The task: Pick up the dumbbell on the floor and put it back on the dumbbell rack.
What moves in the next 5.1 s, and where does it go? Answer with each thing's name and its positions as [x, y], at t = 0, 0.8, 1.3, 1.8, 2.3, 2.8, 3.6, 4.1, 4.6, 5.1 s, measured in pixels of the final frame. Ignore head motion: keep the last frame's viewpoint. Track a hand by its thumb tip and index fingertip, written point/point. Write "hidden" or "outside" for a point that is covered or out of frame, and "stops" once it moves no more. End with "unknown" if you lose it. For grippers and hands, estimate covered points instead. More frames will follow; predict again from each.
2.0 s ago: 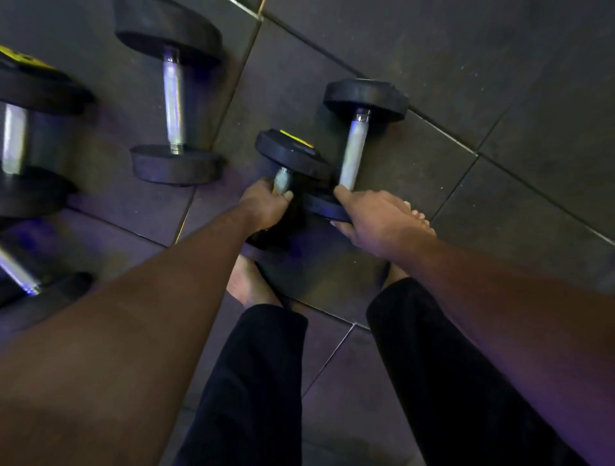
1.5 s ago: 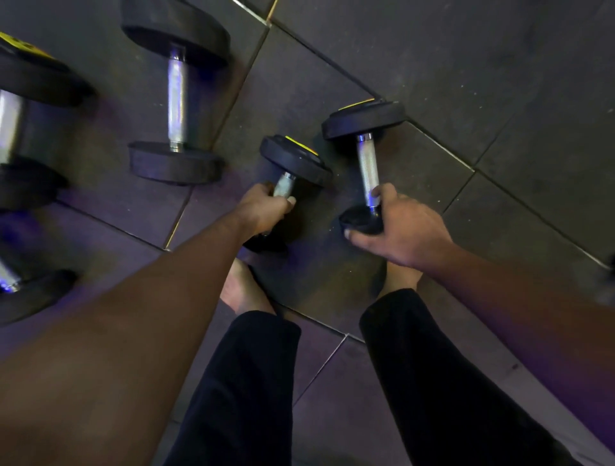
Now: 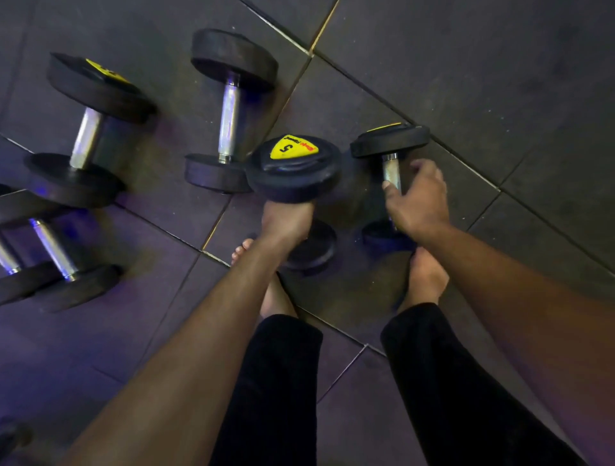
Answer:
black 5 kg dumbbell: [296, 204] [315, 194] [300, 215] hidden hidden hidden hidden hidden outside outside
black 5 kg dumbbell: [391, 183] [403, 185] [430, 189] hidden hidden hidden hidden hidden outside outside
left hand: [312, 194]/[308, 199] [316, 199]/[319, 202] [307, 214]/[292, 223] unknown
right hand: [387, 184]/[411, 169] [379, 160]/[385, 173] [405, 171]/[412, 173] unknown

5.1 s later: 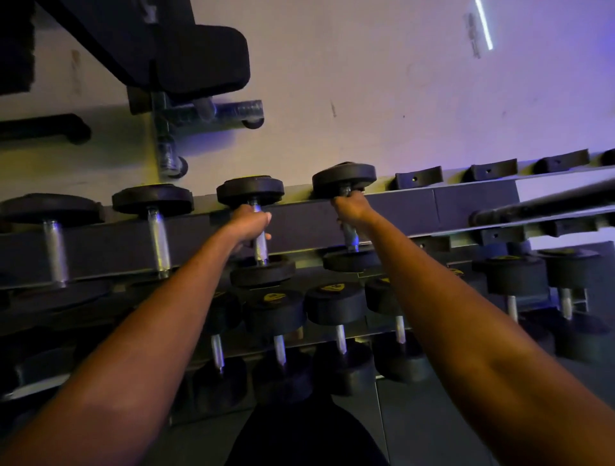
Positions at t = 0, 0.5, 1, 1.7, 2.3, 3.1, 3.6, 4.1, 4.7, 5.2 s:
left hand: [268, 216]/[264, 217] [271, 224]/[246, 216] [503, 460]/[499, 456] outside outside outside outside outside outside outside
right hand: [336, 207]/[335, 204] [373, 248]/[370, 244] outside outside outside outside outside outside outside outside

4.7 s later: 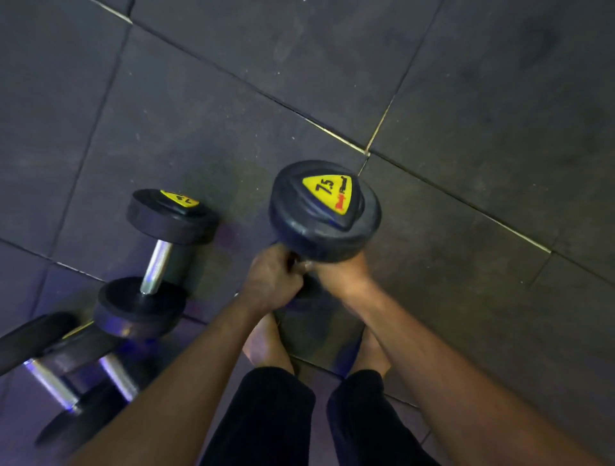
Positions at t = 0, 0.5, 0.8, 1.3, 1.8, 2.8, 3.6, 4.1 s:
black 7.5 kg dumbbell: [317, 235] [317, 254] hidden hidden hidden hidden hidden outside
left hand: [302, 265]/[297, 264] [303, 306]/[294, 308] unknown
right hand: [301, 247]/[305, 232] [293, 273]/[297, 232] unknown

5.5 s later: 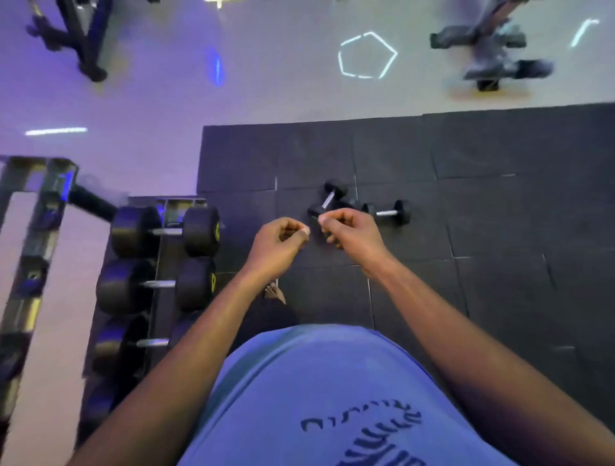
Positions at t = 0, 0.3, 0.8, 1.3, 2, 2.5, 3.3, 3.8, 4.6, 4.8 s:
black 7.5 kg dumbbell: [385, 213] [385, 213] [385, 213] [387, 214] [407, 194] [409, 169] [315, 119] [137, 267] outside outside
left hand: [306, 232]/[308, 234] [381, 198]/[384, 200] [404, 188]/[402, 192] [382, 214]/[378, 212] [398, 200]/[396, 199] [399, 178]/[397, 180] [336, 131]/[322, 133] [161, 263]/[154, 262] outside outside
right hand: [323, 219]/[321, 223] [405, 197]/[402, 197] [417, 196]/[412, 198] [391, 210]/[386, 215] [404, 186]/[405, 185] [410, 161]/[414, 153] [316, 100]/[305, 106] [96, 268]/[95, 266] outside outside

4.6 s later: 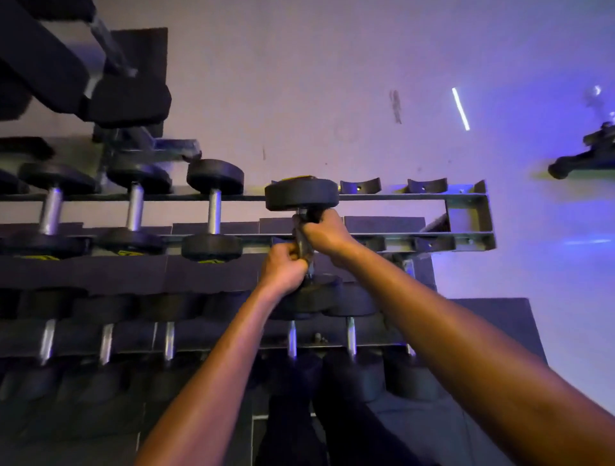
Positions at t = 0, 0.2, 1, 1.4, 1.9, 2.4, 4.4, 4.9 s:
black 7.5 kg dumbbell: [305, 245] [300, 211] [292, 204] [292, 210] stops
left hand: [312, 256]/[310, 264] [302, 221]/[303, 229] [288, 221]/[288, 222] [324, 279]/[323, 277] outside outside outside outside
right hand: [297, 226]/[298, 224] [290, 192]/[293, 194] [298, 209]/[298, 217] [344, 273]/[342, 276] outside outside outside outside

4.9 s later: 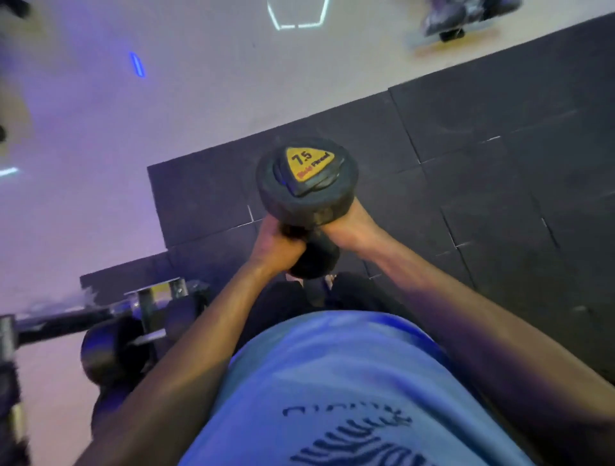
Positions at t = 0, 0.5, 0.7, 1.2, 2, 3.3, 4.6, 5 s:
worn black 7.5 kg dumbbell: [309, 209] [123, 387] outside outside outside outside hidden hidden
left hand: [305, 233]/[305, 217] [173, 353]/[166, 352] [89, 454]/[87, 449] outside outside [244, 388]/[246, 390] [312, 221]/[312, 219] [314, 225]/[309, 228]
right hand: [304, 215]/[300, 200] [124, 356]/[105, 355] outside outside outside [283, 365]/[281, 366] [324, 220]/[323, 223] [312, 215]/[317, 222]

